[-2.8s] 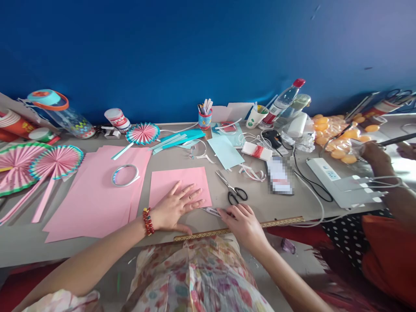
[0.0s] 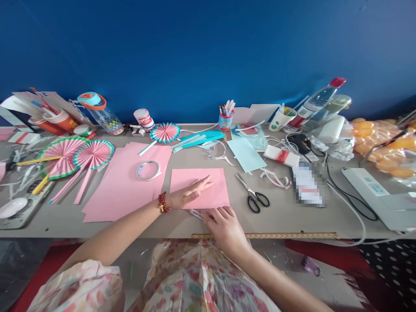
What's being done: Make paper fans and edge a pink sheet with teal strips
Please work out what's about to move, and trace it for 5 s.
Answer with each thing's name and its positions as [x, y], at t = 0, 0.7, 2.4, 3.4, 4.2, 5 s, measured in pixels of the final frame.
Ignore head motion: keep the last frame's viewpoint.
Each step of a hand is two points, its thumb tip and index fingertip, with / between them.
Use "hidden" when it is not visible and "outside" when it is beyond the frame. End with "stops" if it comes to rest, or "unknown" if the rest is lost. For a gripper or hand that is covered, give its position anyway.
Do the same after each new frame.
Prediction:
pink paper half-sheet: [199, 188] [199, 188] [200, 187] [216, 184] [196, 156] [191, 129]
slim utility knife: [198, 215] [188, 215] hidden [297, 210] stops
left hand: [201, 194]/[212, 176] [201, 193]/[212, 176] [198, 206]/[200, 202] [188, 177]/[186, 179] [174, 140]/[173, 143] [173, 119]/[172, 119]
right hand: [208, 220]/[203, 214] [198, 217]/[194, 213] [273, 200]/[266, 191] [238, 182]/[248, 158] [250, 178]/[248, 166] [223, 197]/[216, 186]

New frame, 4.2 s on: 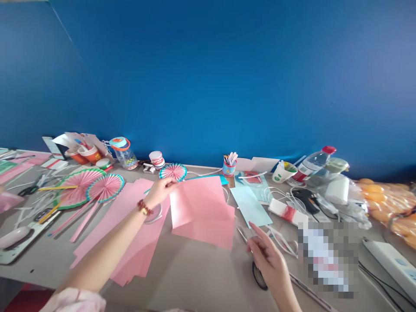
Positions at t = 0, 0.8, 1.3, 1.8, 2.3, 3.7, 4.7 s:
pink paper half-sheet: [198, 204] [197, 173] [191, 169] [196, 162] stops
pink paper half-sheet: [211, 231] [211, 231] [211, 231] [211, 231] [211, 231] [205, 252] [203, 252]
left hand: [179, 186]/[178, 188] [182, 163]/[180, 162] [178, 157]/[177, 157] [184, 151]/[182, 149] [187, 173]/[189, 168] [193, 261]/[202, 238] [186, 238]/[194, 222]
right hand: [252, 240]/[250, 224] [223, 259]/[216, 242] [220, 257]/[215, 239] [219, 257]/[214, 239] [220, 256]/[215, 239] [225, 217]/[220, 205] [222, 230]/[218, 223]

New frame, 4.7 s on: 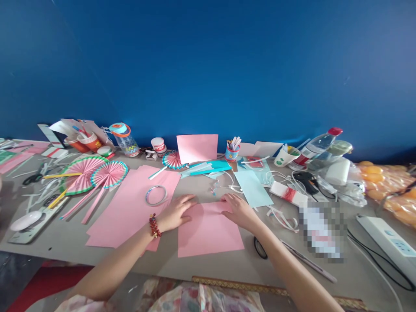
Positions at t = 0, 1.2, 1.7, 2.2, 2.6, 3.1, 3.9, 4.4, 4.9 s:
pink paper half-sheet: [209, 229] [207, 234] [207, 234] [208, 233] [206, 218] [206, 193] stops
teal paper piece: [211, 167] [211, 167] [211, 167] [201, 161] [215, 156] [224, 190] [218, 227] [214, 220] [206, 244]
slim utility knife: [310, 263] [310, 263] [310, 263] [310, 263] [310, 263] [310, 263] [310, 263] [310, 263] [302, 258]
left hand: [192, 218]/[199, 203] [199, 227]/[202, 221] [200, 232]/[202, 222] [196, 220]/[199, 210] [198, 229]/[207, 210] [197, 182]/[196, 170] [202, 223]/[207, 219] [211, 230]/[210, 222] [205, 228]/[212, 229]
right hand: [226, 210]/[222, 204] [227, 216]/[221, 213] [219, 173]/[214, 168] [217, 163]/[213, 163] [224, 153]/[222, 155] [233, 191]/[232, 195] [227, 233]/[223, 230] [215, 248]/[216, 244] [278, 248]/[278, 247]

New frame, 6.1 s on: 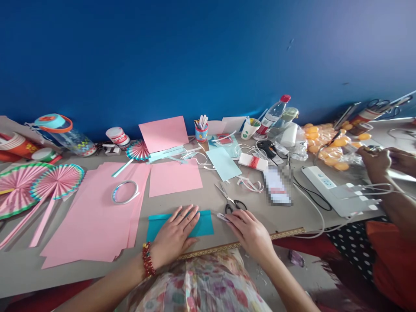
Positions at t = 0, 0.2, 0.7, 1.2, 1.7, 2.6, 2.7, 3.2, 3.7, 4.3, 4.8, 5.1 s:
slim utility knife: [224, 218] [223, 219] [223, 220] [222, 220] [220, 221] [212, 221] [212, 221] [211, 221] [207, 221] [205, 224] [213, 220] [203, 222]
left hand: [196, 236]/[202, 215] [197, 239]/[202, 216] [204, 254]/[206, 217] stops
right hand: [232, 221]/[225, 215] [232, 223]/[225, 217] [232, 225]/[223, 219] [232, 225]/[223, 220] [231, 225]/[223, 221] [221, 226]/[215, 222] [221, 226]/[214, 223] [220, 225]/[214, 223] [218, 225]/[211, 221] [214, 227]/[207, 225] [223, 226]/[217, 220] [212, 227]/[205, 222]

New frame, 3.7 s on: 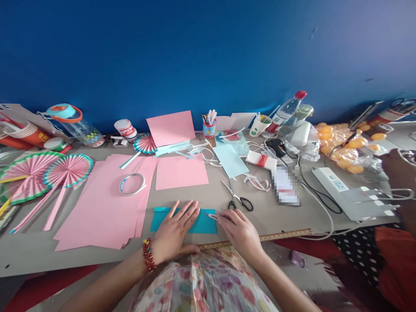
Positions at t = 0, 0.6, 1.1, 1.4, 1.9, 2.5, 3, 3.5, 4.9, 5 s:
teal paper piece: [184, 220] [184, 220] [184, 220] [184, 220] [184, 220] [184, 220] [184, 220] [188, 214] [188, 204] [188, 204]
slim utility knife: [214, 217] [213, 220] [221, 216] [210, 218] [209, 219] [205, 218] [201, 217] [199, 210] [195, 201] [194, 200]
left hand: [201, 251]/[202, 209] [201, 251]/[202, 209] [200, 248]/[199, 206] [201, 247]/[198, 205] [201, 247]/[199, 205] [187, 245]/[191, 211] [188, 247]/[191, 211] [191, 240]/[192, 206] [181, 219]/[182, 192] [179, 222]/[181, 193]
right hand: [224, 222]/[217, 217] [220, 223]/[213, 221] [229, 222]/[223, 217] [218, 223]/[211, 218] [217, 223]/[210, 219] [214, 223]/[207, 219] [210, 223]/[205, 221] [204, 215]/[200, 214] [202, 203]/[197, 201] [201, 203]/[197, 202]

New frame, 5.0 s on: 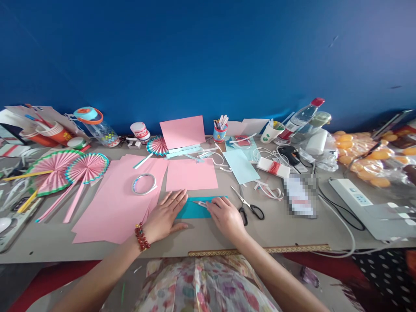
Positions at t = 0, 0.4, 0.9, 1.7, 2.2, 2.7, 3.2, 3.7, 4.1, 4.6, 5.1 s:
slim utility knife: [203, 204] [202, 205] [195, 205] [194, 205] [193, 204] [193, 205] [192, 203] [188, 204] [188, 205] [186, 205] [187, 210]
left hand: [188, 225]/[190, 196] [188, 227]/[190, 196] [189, 226]/[189, 195] [176, 228]/[182, 198] [176, 226]/[182, 198] [175, 199]/[186, 199] stops
right hand: [211, 207]/[206, 206] [209, 208]/[204, 207] [202, 208]/[198, 207] [202, 208]/[198, 207] [201, 207]/[197, 207] [200, 207]/[197, 207] [199, 206]/[195, 206] [196, 207]/[193, 208] [194, 207]/[192, 208] [193, 207]/[191, 208] [193, 211]/[191, 213]

